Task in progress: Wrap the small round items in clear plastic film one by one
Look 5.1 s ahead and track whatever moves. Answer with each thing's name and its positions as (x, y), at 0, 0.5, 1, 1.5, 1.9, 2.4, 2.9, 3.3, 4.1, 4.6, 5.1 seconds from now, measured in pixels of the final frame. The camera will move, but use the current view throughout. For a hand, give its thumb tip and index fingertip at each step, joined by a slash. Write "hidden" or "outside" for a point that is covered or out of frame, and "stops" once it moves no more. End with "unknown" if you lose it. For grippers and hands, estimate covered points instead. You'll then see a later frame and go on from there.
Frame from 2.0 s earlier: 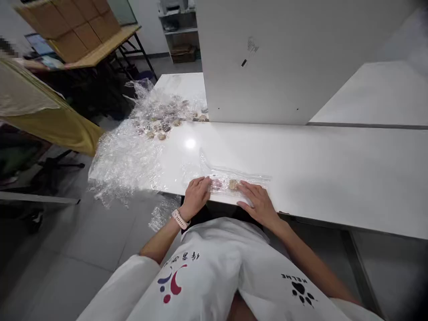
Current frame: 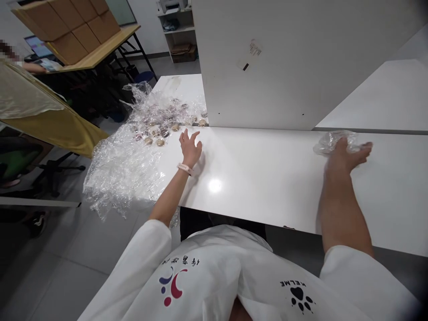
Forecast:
film-wrapped pair of round items: (336, 143) (338, 157) (338, 157) (338, 157) (338, 157) (338, 157) (338, 157) hidden hidden hidden hidden
long clear plastic film sheet: hidden (200, 143) (227, 182) (224, 198) (241, 168) (231, 195) (261, 193) (254, 182) (237, 180) (236, 175) (236, 175)
round silver-purple item: hidden hidden (196, 149) (196, 149) (196, 149) (196, 149) (196, 149) (196, 149) (196, 149) (203, 144) hidden
left hand: (202, 142)/(200, 136) (198, 141)/(196, 135) (244, 234)/(259, 239) (189, 175)/(202, 171) (229, 209)/(225, 176) (233, 201)/(240, 201) (200, 171)/(199, 176) (229, 165)/(226, 173) (233, 206)/(233, 172) (203, 149)/(207, 141) (207, 124)/(202, 120)
right hand: (342, 142)/(358, 138) (345, 168)/(356, 164) (247, 172)/(241, 175) (252, 205)/(257, 179) (255, 179)/(245, 180) (260, 197)/(261, 183) (383, 186)/(384, 198) (281, 191)/(300, 162) (228, 177)/(224, 164) (247, 180)/(247, 166) (248, 178)/(247, 166)

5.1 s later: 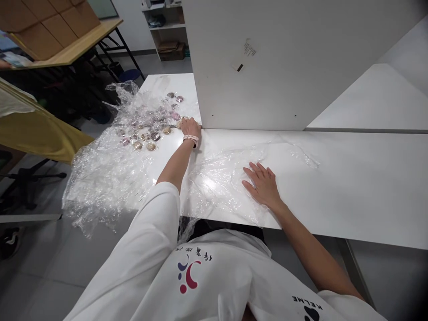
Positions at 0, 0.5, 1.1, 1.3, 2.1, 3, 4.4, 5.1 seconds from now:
long clear plastic film sheet: (231, 178) (231, 178) (231, 178) (231, 178) (234, 175) (237, 202) (239, 189) (244, 222)
round silver-purple item: hidden hidden (240, 199) (236, 196) (218, 182) (218, 206) (228, 186) hidden
round gold item: (195, 139) (195, 147) (254, 206) (258, 202) (258, 202) (260, 223) (254, 212) (248, 247)
left hand: (201, 126)/(195, 122) (196, 151)/(198, 143) (247, 207)/(248, 184) (246, 223)/(245, 189) (213, 175)/(211, 176) (211, 204)/(212, 202) (225, 184)/(232, 181) (244, 212)/(232, 216)
right hand: (245, 182)/(243, 169) (246, 181)/(244, 169) (269, 207)/(259, 192) (263, 229)/(257, 213) unknown

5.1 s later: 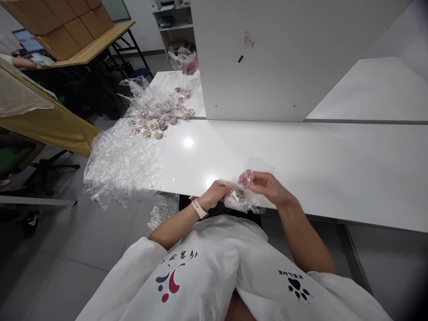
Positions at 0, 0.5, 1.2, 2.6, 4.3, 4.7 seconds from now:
long clear plastic film sheet: (239, 194) (238, 175) (240, 193) (328, 135) hidden hidden
clear plastic film sheet: hidden hidden hidden (207, 140) (239, 170) (231, 165)
left hand: (240, 187)/(229, 191) (231, 172)/(230, 175) unknown
right hand: (246, 186)/(245, 187) (235, 201)/(232, 199) (256, 186)/(248, 190) (305, 148)/(324, 140) (318, 100)/(314, 94) (242, 168)/(240, 156)

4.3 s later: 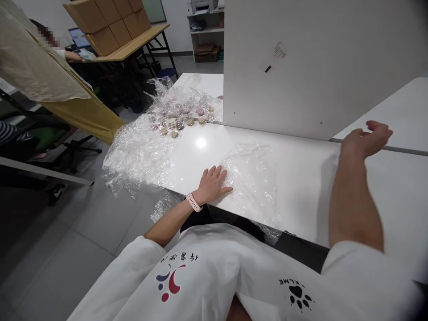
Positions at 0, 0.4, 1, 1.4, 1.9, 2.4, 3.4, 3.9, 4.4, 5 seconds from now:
clear plastic film sheet: (249, 183) (241, 175) (241, 175) (241, 175) (241, 175) (241, 175) (248, 166) (248, 170) (247, 176) (245, 164)
round gold item: (202, 121) (202, 121) (207, 121) (210, 122) (230, 143) (259, 174) (256, 174) (254, 176) (251, 177) (250, 164)
round patterned gold item: (191, 122) (191, 122) (191, 122) (191, 122) (215, 144) (251, 175) (238, 168) (242, 174) (243, 177) (235, 164)
left hand: (232, 188)/(228, 172) (210, 160)/(207, 162) (217, 122)/(212, 116) (208, 128)/(209, 123) (219, 126)/(213, 122) (254, 176)/(250, 172) (221, 157)/(224, 157) (237, 177)/(239, 169) (235, 183)/(238, 174) (226, 155)/(227, 152)
right hand: (352, 121)/(348, 113) (252, 180)/(251, 167) (253, 176)/(253, 164) (254, 176)/(252, 163) (253, 176)/(252, 164) (255, 174)/(254, 164) (271, 164)/(271, 165) (259, 185)/(257, 176) (259, 179)/(259, 171) (264, 160)/(267, 162)

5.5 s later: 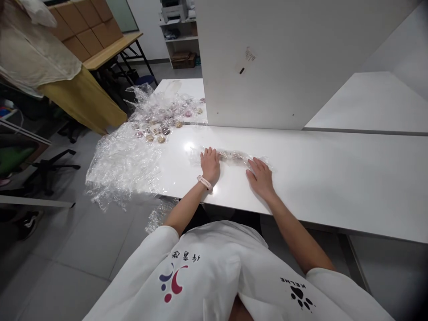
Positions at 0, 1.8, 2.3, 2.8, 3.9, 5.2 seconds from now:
clear plastic film sheet: (234, 159) hidden (329, 121) stops
clear plastic film sheet: hidden (187, 106) (204, 127) (254, 174) (238, 166) (248, 171)
round dark patterned item: hidden (166, 131) (166, 131) (166, 131) (188, 144) (248, 181)
left hand: (217, 154)/(219, 151) (195, 113)/(187, 103) (207, 134)/(208, 136) (237, 209)/(236, 201) (189, 147)/(191, 139) (234, 201)/(245, 179)

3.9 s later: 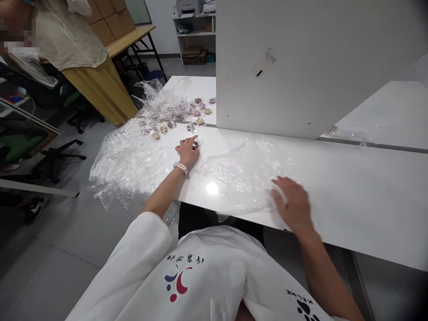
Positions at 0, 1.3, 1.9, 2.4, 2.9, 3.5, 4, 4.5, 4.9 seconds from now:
clear plastic film sheet: (246, 174) (257, 181) (256, 176) (248, 179) (250, 178) (246, 174) (264, 179) (276, 174) (367, 117)
round dark patterned item: (195, 145) (257, 192) (256, 186) (249, 184) (253, 182) (248, 172) (268, 179) (280, 178) hidden
round gold item: (167, 138) (167, 138) (207, 161) (238, 179) (241, 177) (236, 170) hidden hidden hidden
left hand: (195, 149)/(198, 140) (240, 212)/(254, 189) (242, 201)/(256, 186) (232, 172)/(232, 167) (235, 174)/(236, 176) (227, 175)/(230, 164) (253, 175)/(259, 166) (266, 171)/(269, 170) (205, 149)/(209, 142)
right hand: (272, 192)/(268, 182) (264, 212)/(262, 211) (256, 177)/(252, 179) (255, 181)/(256, 179) (261, 186)/(257, 184) (262, 188)/(258, 183) (272, 182)/(264, 178) (275, 180)/(278, 173) (368, 111)/(356, 117)

